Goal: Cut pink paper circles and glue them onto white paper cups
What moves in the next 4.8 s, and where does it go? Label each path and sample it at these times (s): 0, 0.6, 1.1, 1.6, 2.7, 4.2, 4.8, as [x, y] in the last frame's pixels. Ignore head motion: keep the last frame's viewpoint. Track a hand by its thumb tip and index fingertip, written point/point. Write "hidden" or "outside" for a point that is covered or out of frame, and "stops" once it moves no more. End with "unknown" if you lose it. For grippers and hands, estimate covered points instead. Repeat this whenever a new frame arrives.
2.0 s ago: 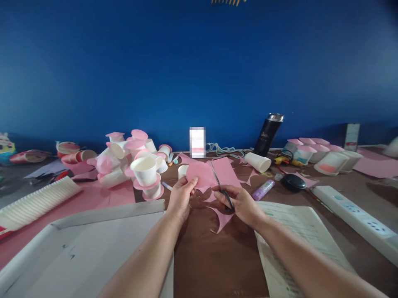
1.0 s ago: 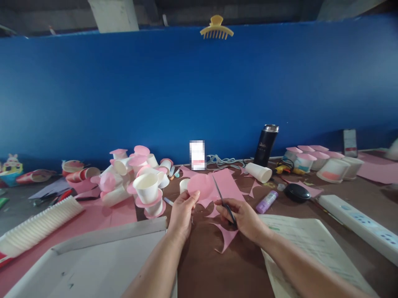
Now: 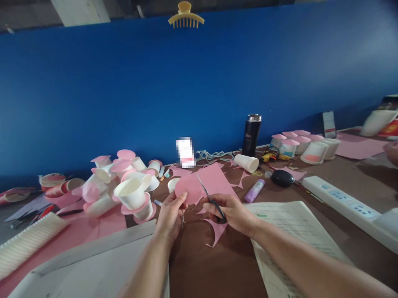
black-handled scissors: [210, 199] [210, 201] [210, 201] [210, 201] [209, 202] [204, 212] [205, 212]
pink paper sheet with cutouts: [217, 181] [215, 181] [214, 183] [212, 182] [212, 183] [208, 186] [208, 186]
right hand: [203, 204]/[200, 204] [203, 206]/[201, 206] [203, 206]/[202, 209] [203, 206]/[204, 208] [201, 209]/[201, 205] [195, 222]/[195, 217] [195, 222]/[195, 218]

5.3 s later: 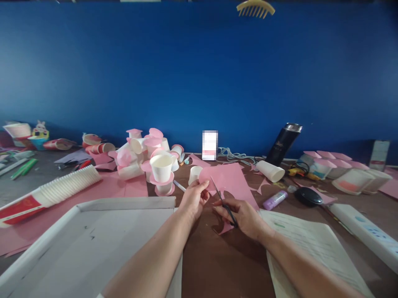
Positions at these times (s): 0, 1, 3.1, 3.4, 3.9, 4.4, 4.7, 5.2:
black-handled scissors: [224, 204] [230, 201] [251, 178] stops
pink paper circle: [208, 179] [205, 173] [235, 193] stops
pink paper sheet with cutouts: [233, 182] [226, 174] stops
purple glue stick: [277, 199] [277, 199] [252, 185] [243, 189] [246, 186] [243, 185] [246, 185] [272, 172]
purple glue stick cap: [268, 204] [268, 204] [249, 201] [239, 209] [231, 202] [230, 203] [230, 201] [213, 192]
left hand: [211, 181]/[206, 181] [206, 177]/[201, 179] [215, 201]/[217, 200] [220, 201]/[220, 206] [238, 212]/[231, 208] [241, 208]/[232, 215] [238, 203]/[228, 212] [219, 195]/[211, 200]
right hand: [216, 209]/[214, 208] [230, 207]/[235, 199] [255, 182]/[251, 168] [242, 189]/[236, 182] [241, 187]/[237, 186] [238, 190]/[236, 192] [240, 187]/[238, 191] [273, 169]/[269, 174]

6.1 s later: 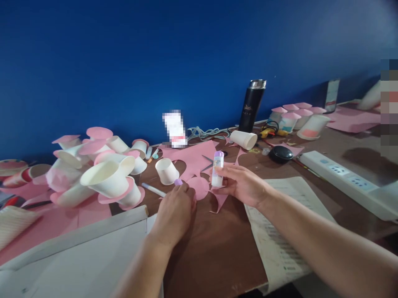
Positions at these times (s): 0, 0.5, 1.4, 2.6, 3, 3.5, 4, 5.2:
pink paper circle: [199, 188] [199, 197] [196, 200] [185, 211] [186, 211] [184, 212] stops
purple glue stick: [218, 169] [214, 174] [206, 180] [202, 191] [204, 192] [202, 192] [200, 194] [200, 189]
left hand: [192, 197]/[193, 202] [199, 203]/[195, 205] [201, 197]/[198, 192] [195, 191]/[195, 199] [194, 192]/[193, 202] [195, 192]/[195, 201] stops
right hand: [215, 169]/[211, 172] [212, 173]/[208, 175] [204, 179]/[200, 183] [201, 200]/[202, 195] [204, 198]/[204, 194] [205, 202]/[203, 196] [203, 203]/[203, 199] [198, 199]/[200, 193]

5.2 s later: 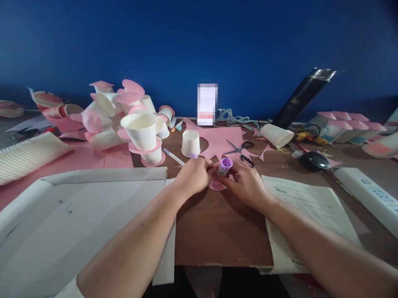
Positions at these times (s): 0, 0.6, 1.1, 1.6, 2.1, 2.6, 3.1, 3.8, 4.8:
pink paper circle: [217, 181] [217, 181] [217, 179] [219, 178] [219, 178] [220, 178] [219, 178] [217, 177] [231, 148]
purple glue stick: [225, 168] [226, 166] [237, 158] [262, 147] [261, 150] [250, 155] [241, 160] [232, 157] hidden
left hand: [219, 168]/[216, 176] [216, 169]/[213, 176] [216, 167]/[211, 175] [215, 168]/[211, 177] [216, 169]/[211, 178] [227, 167]/[213, 178] [219, 168]/[212, 177] [214, 169]/[212, 178] [220, 155]/[223, 139]
right hand: [219, 177]/[221, 172] [222, 173]/[223, 170] [227, 165]/[229, 164] [253, 152]/[251, 151] [253, 156]/[247, 156] [245, 152]/[246, 158] [242, 156]/[246, 145] [223, 181]/[222, 182] [239, 154]/[244, 165]

